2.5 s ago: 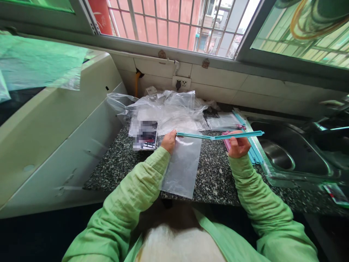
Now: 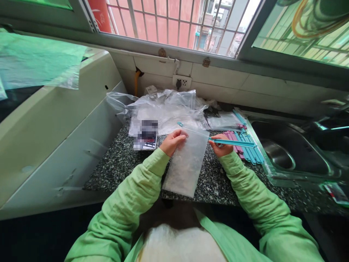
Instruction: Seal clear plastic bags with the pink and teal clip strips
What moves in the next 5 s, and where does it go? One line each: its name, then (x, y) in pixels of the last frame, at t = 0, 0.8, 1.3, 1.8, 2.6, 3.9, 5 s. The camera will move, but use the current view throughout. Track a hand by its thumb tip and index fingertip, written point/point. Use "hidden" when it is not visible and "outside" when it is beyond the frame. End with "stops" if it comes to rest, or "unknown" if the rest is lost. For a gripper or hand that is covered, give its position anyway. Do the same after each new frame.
teal clip strip: (213, 140) (214, 141) (212, 143) (211, 143) (210, 141) (196, 136) (192, 136)
left hand: (188, 136)/(187, 136) (190, 138)/(189, 138) (190, 137)/(186, 137) (189, 137)/(181, 142) (186, 135)/(184, 139) (189, 136)/(186, 141) (189, 137)/(186, 142)

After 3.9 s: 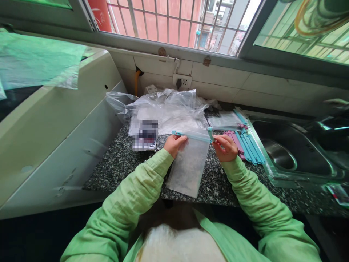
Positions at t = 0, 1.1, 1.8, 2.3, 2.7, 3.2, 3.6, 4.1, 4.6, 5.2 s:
clear plastic bag: (189, 164) (188, 165) (187, 165) (187, 165) (187, 166) (186, 166) (184, 166) (183, 166) (179, 167) (180, 175)
teal clip strip: (196, 136) (192, 136) (191, 136) (190, 136) (189, 136) (189, 136) (189, 137) (188, 139) (190, 141) (193, 146)
left hand: (189, 136)/(186, 141) (189, 137)/(186, 142) (191, 137)/(186, 142) (190, 137)/(186, 142) (190, 138)/(186, 142) (189, 138)/(187, 143) (187, 139)/(186, 141) (187, 133)/(182, 140) (187, 134)/(183, 140) (194, 143)/(189, 148)
right hand: (213, 142)/(212, 137) (210, 143)/(207, 137) (208, 144)/(204, 137) (207, 144)/(202, 138) (206, 144)/(201, 139) (205, 145)/(199, 139) (204, 146)/(198, 140) (203, 146)/(198, 141) (202, 149)/(200, 141) (197, 152)/(197, 152)

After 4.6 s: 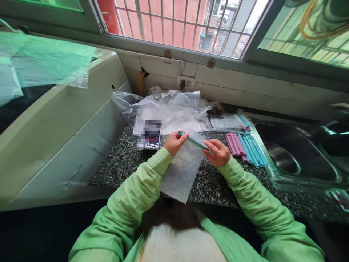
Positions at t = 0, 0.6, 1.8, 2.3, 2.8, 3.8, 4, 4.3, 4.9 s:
clear plastic bag: (182, 167) (183, 175) (185, 175) (185, 174) (185, 174) (191, 167) (191, 166) (193, 167) (199, 160)
teal clip strip: (193, 141) (196, 147) (197, 147) (197, 147) (197, 147) (204, 141) (204, 141) (204, 140) (210, 135)
left hand: (191, 134)/(186, 140) (197, 143)/(192, 148) (199, 145)/(193, 147) (200, 144)/(194, 146) (199, 144)/(194, 146) (201, 149)/(192, 153) (201, 149)/(192, 153) (201, 149)/(192, 154) (198, 151)/(194, 158)
right hand: (205, 150)/(203, 141) (200, 153)/(200, 152) (201, 151)/(202, 153) (201, 151)/(202, 153) (201, 150)/(204, 153) (208, 145)/(211, 149) (209, 144)/(212, 148) (209, 144)/(211, 147) (214, 141)/(216, 143)

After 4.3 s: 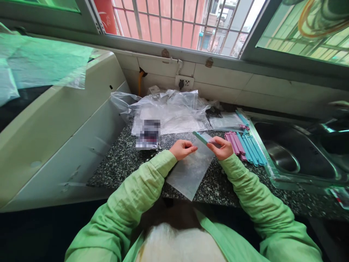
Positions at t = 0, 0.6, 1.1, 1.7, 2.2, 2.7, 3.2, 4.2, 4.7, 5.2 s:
clear plastic bag: (191, 167) (198, 160) (198, 160) (204, 154) (205, 155) (205, 155) (199, 165) (197, 167) (192, 171) (193, 171)
teal clip strip: (202, 140) (208, 134) (208, 134) (216, 130) (216, 129) (216, 130) (207, 138) (205, 139) (201, 142) (200, 143)
left hand: (200, 148)/(191, 153) (197, 150)/(193, 157) (198, 151)/(194, 158) (201, 154)/(187, 159) (202, 159)/(185, 157) (202, 160)/(185, 158) (201, 152)/(187, 155) (199, 151)/(186, 154) (199, 149)/(191, 155) (199, 150)/(191, 155)
right hand: (207, 143)/(209, 146) (213, 140)/(214, 142) (213, 139)/(215, 142) (219, 136)/(221, 138) (220, 134)/(221, 137) (220, 136)/(221, 138) (211, 142)/(214, 144) (210, 143)/(212, 146) (206, 146)/(209, 149) (205, 146)/(208, 149)

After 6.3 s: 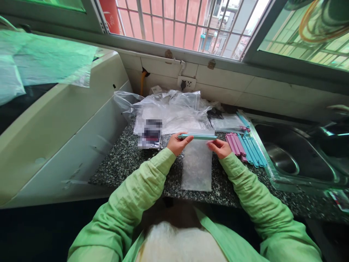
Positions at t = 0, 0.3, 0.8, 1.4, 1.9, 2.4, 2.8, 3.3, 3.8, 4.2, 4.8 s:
clear plastic bag: (197, 163) (197, 163) (197, 162) (197, 157) (196, 155) (194, 150) (195, 152) (194, 151) (193, 150) stops
teal clip strip: (197, 137) (198, 136) (197, 136) (192, 131) (192, 131) (188, 127) (186, 128) (187, 128) (186, 127) (184, 126) (183, 126)
left hand: (196, 137)/(189, 138) (196, 137)/(189, 137) (195, 137)/(188, 138) (190, 132)/(184, 135) (190, 132)/(184, 136) (186, 129)/(181, 132) (185, 129)/(180, 132) (185, 129)/(180, 132) (183, 127)/(178, 131) stops
right hand: (209, 143)/(206, 142) (208, 143)/(206, 146) (208, 142)/(205, 146) (205, 144)/(206, 149) (204, 144)/(205, 149) (203, 146)/(205, 151) (203, 146)/(206, 153) (203, 146)/(205, 152) (203, 147)/(204, 152) (202, 148)/(206, 154) (201, 149)/(205, 155)

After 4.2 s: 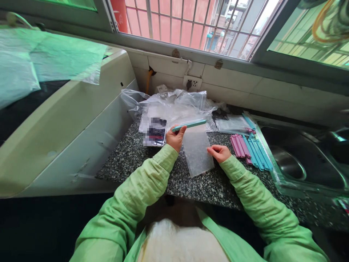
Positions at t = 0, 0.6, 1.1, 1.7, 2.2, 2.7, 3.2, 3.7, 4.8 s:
clear plastic bag: (197, 148) (197, 148) (196, 145) (195, 147) (194, 146) (194, 144) (196, 167) (197, 165) (235, 121)
teal clip strip: (189, 125) (189, 126) (186, 124) (186, 124) (185, 124) (186, 124) (202, 141) (208, 141) (250, 121)
left hand: (187, 126)/(182, 129) (187, 126)/(182, 130) (185, 126)/(180, 128) (184, 126)/(180, 128) (182, 124)/(179, 126) (184, 124)/(179, 127) (201, 138)/(193, 142) (205, 147)/(199, 146) (224, 122)/(220, 119)
right hand: (207, 148)/(210, 155) (206, 149)/(209, 155) (208, 153)/(210, 156) (208, 157)/(211, 160) (209, 161)/(211, 163) (208, 162)/(209, 163) (214, 146)/(213, 140) (217, 149)/(217, 148) (251, 125)/(252, 128)

